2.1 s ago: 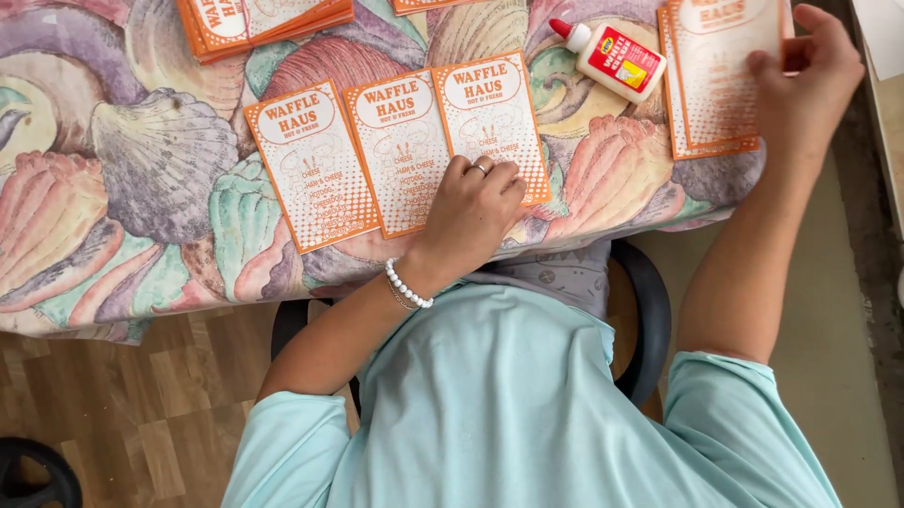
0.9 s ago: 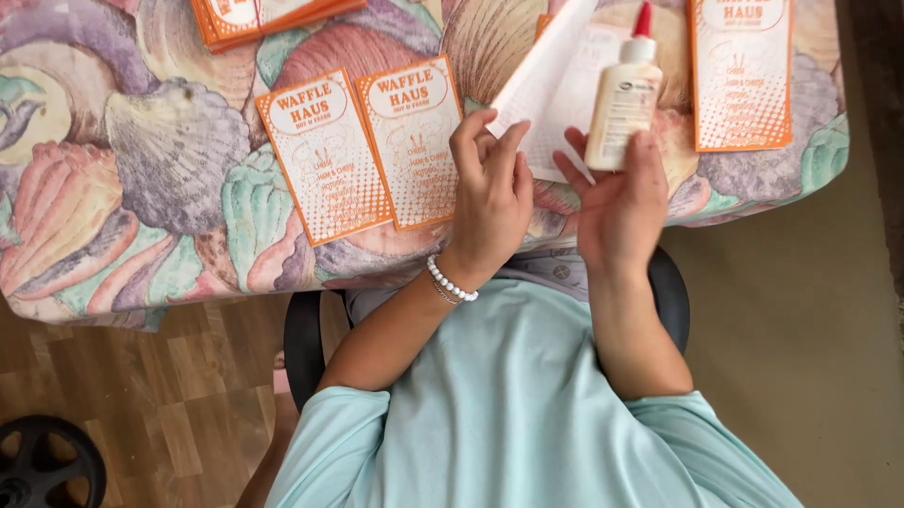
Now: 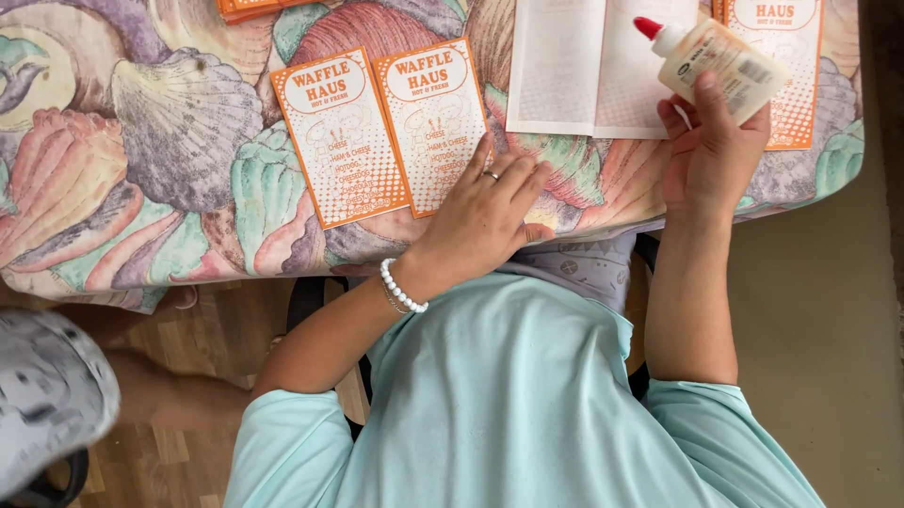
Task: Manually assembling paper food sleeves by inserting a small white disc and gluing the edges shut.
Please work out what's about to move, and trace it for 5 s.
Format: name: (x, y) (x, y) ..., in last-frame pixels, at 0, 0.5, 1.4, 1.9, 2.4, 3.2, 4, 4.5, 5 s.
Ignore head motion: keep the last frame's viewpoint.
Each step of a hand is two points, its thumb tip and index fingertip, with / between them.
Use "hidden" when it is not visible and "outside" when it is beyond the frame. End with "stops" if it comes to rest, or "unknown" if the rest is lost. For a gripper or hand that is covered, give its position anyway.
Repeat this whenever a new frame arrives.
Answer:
white glue bottle with red tip: (715, 68) (714, 64) (711, 81) (718, 88) (758, 101) (578, 161) (579, 156) (612, 152) (674, 139)
orange and white Waffle Haus paper sleeve: (597, 59) (601, 66) (616, 58) (593, 73) (583, 86) (574, 106) stops
left hand: (555, 233)/(548, 168) (527, 121)/(527, 141) (566, 98)/(561, 114) (540, 186)/(545, 184) (523, 228)/(520, 165) (509, 231)/(509, 192) stops
right hand: (705, 74)/(722, 67) (695, 64)/(712, 62) (688, 81)/(708, 78) (712, 92)/(724, 69) (754, 107)/(773, 112) (577, 162)/(612, 167) (581, 156)/(615, 168) (618, 146)/(645, 161) (684, 130)/(712, 130)

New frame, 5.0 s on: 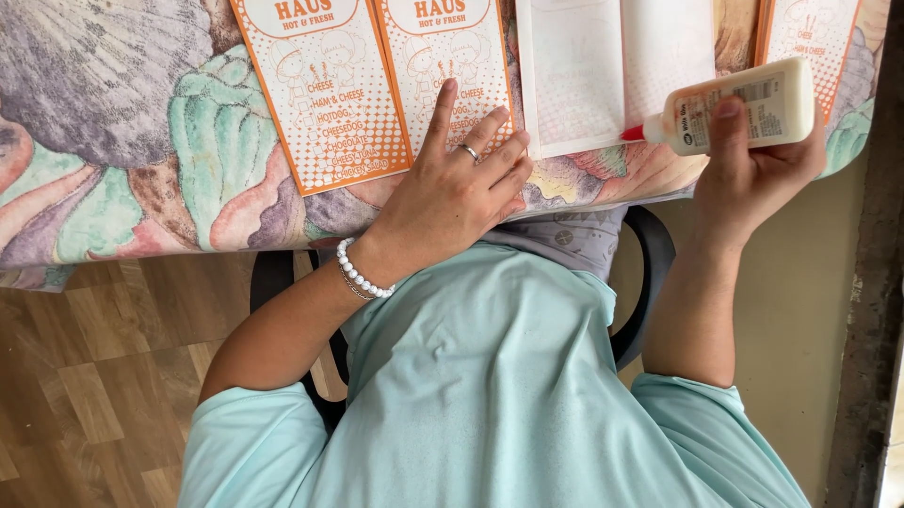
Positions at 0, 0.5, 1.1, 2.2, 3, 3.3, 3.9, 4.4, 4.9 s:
white glue bottle with red tip: (734, 109) (786, 103) (846, 105) (621, 46) outside outside outside (876, 127) (700, 95)
orange and white Waffle Haus paper sleeve: (619, 59) (620, 63) (615, 64) (579, 10) (573, 28) (594, 22) (624, 46) (690, 44) outside
left hand: (526, 200)/(525, 161) (525, 196)/(520, 162) (517, 204)/(517, 164) (512, 176)/(505, 160) (505, 172)/(506, 158) (515, 183)/(510, 158) (594, 15)/outside outside outside
right hand: (730, 98)/(755, 99) (794, 87)/(806, 99) (864, 84)/(872, 89) (613, 36)/(644, 31) outside outside outside (888, 132)/outside (702, 118)/(720, 70)

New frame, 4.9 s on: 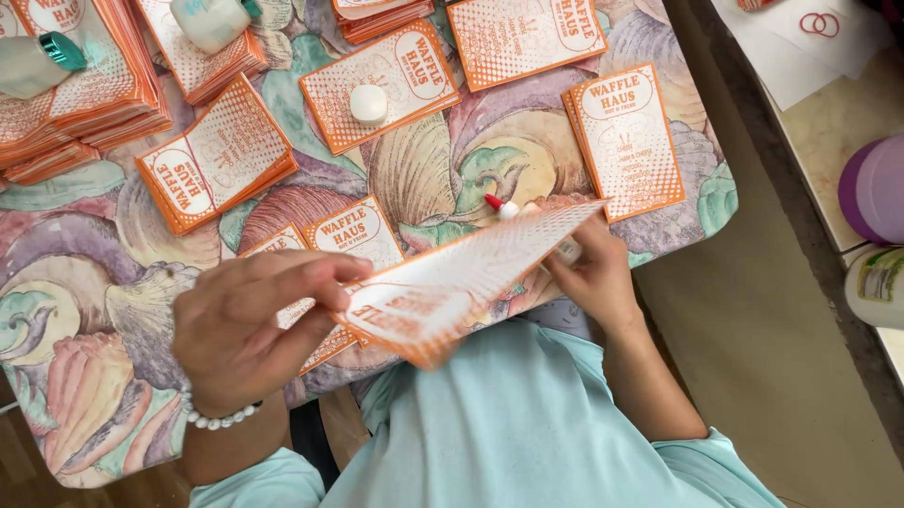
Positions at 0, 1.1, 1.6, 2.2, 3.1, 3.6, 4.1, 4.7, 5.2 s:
orange and white Waffle Haus paper sleeve: (459, 282) (483, 251) (535, 230) (525, 230) (537, 238) (502, 256) (508, 267) (486, 254) (480, 271)
left hand: (345, 304)/(322, 275) (499, 289)/(473, 192) (480, 232)/(466, 216) (487, 215)/(489, 207) (502, 227)/(501, 221) (490, 252)/(487, 243) (464, 253)/(459, 246) (435, 249)/(429, 238) (438, 261)/(434, 261)
right hand: (550, 250)/(544, 219) (519, 236)/(516, 127) (559, 207)/(640, 119) (579, 205)/(670, 119) (586, 242)/(616, 172) (512, 231)/(529, 231) (664, 194)/(661, 193) (529, 235)/(536, 201) (522, 227)/(531, 229)

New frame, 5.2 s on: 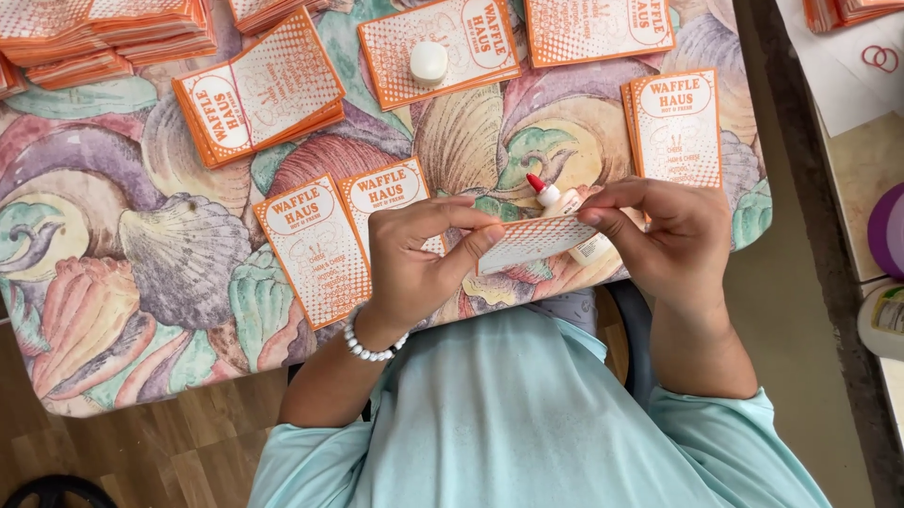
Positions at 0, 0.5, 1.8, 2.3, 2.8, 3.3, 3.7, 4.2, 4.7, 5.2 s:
orange and white Waffle Haus paper sleeve: (537, 241) (598, 230) (595, 244) (595, 209) (554, 221) (559, 215) (554, 214) (556, 219) (559, 219) (523, 216)
left hand: (498, 225)/(495, 223) (524, 230)/(531, 222) (506, 227)/(498, 225) (511, 199)/(509, 198) (522, 197)/(521, 198) (477, 194)/(472, 201) (473, 203)/(471, 205) (467, 206)/(462, 198) (472, 209)/(467, 204) (515, 210)/(516, 206)
right hand: (584, 204)/(593, 208) (652, 259)/(677, 169) (690, 206)/(776, 175) (681, 171)/(724, 137) (554, 186)/(573, 193) (731, 176)/(731, 135) (642, 170)/(700, 122) (651, 195)/(746, 134) (655, 197)/(744, 136) (530, 201)/(526, 203)

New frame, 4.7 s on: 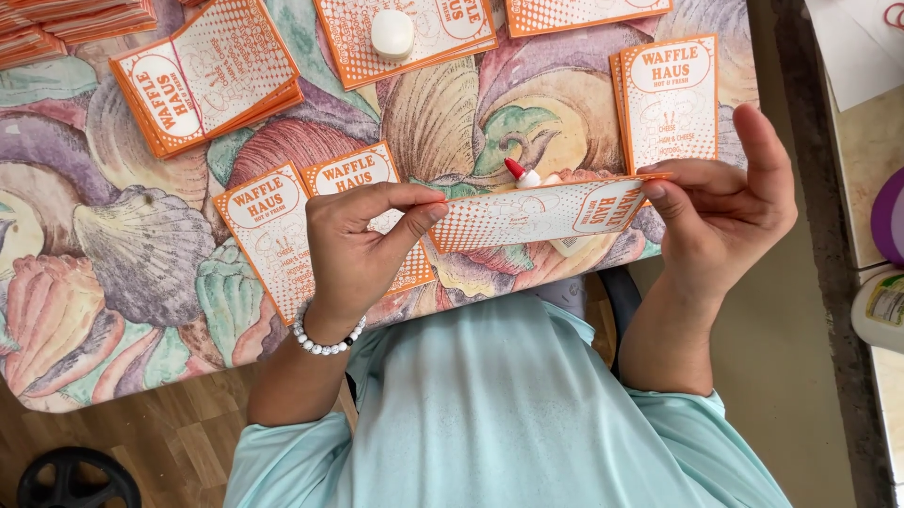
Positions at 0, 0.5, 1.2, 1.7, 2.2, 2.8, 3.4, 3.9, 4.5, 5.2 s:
white glue bottle with red tip: (555, 212) (555, 212) (555, 212) (555, 212) (555, 212) (555, 212) (556, 214) (512, 170) (581, 185) (523, 242)
orange and white Waffle Haus paper sleeve: (540, 213) (497, 210) (466, 206) (529, 246) (686, 258) (699, 113) (698, 128) stops
orange and white Waffle Haus paper sleeve: (360, 183) (360, 183) (360, 183) (360, 183) (360, 183) (368, 237) (457, 219) (440, 230) (489, 216) (445, 224)
left hand: (444, 202)/(437, 197) (489, 205)/(489, 201) (350, 193)/(345, 194) (403, 247)/(396, 235) (522, 314)/(510, 226) (425, 268)/(424, 266) (449, 235)/(438, 237) (447, 261)/(438, 250) (463, 286)/(453, 252) (434, 299)/(443, 251)
right hand: (649, 182)/(752, 113) (505, 195)/(502, 196) (662, 161)/(679, 42) (738, 158)/(765, 107) (707, 237)/(789, 143) (707, 95)/(756, 84) (547, 227)/(579, 189) (510, 179)/(532, 144) (573, 188)/(620, 180) (529, 241)/(568, 212)

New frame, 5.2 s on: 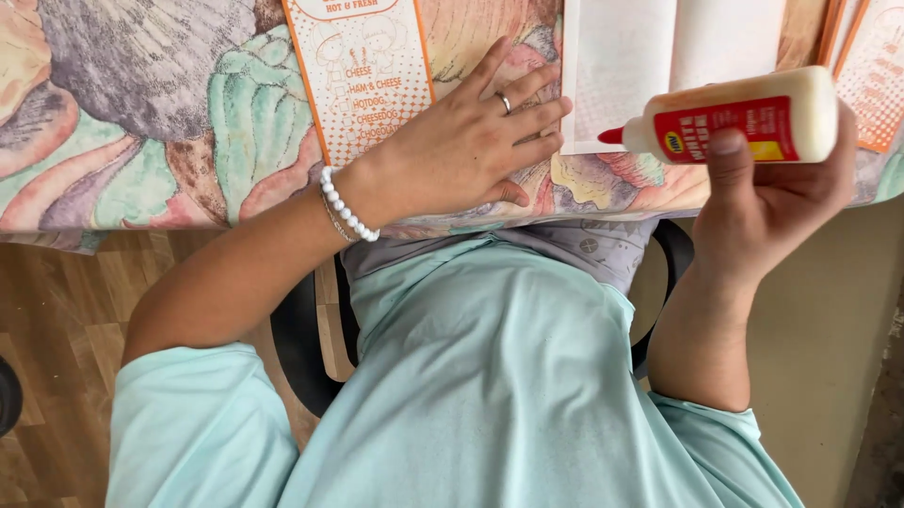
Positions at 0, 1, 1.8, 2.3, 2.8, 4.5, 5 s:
white glue bottle with red tip: (732, 120) (678, 118) (783, 128) (839, 133) (802, 124) hidden hidden
orange and white Waffle Haus paper sleeve: (671, 49) (632, 63) (649, 81) (649, 78) (643, 66) (543, 41) (542, 24)
left hand: (522, 200)/(559, 136) (535, 193)/(552, 146) (524, 195)/(552, 146) (519, 197)/(550, 145) (526, 200)/(547, 140) (531, 168)/(535, 139) (530, 173)/(533, 142)
right hand: (727, 127)/(794, 97) (684, 125)/(743, 95) (802, 131)/(827, 120) (881, 138)/(885, 135) (840, 128)/(859, 119) unknown

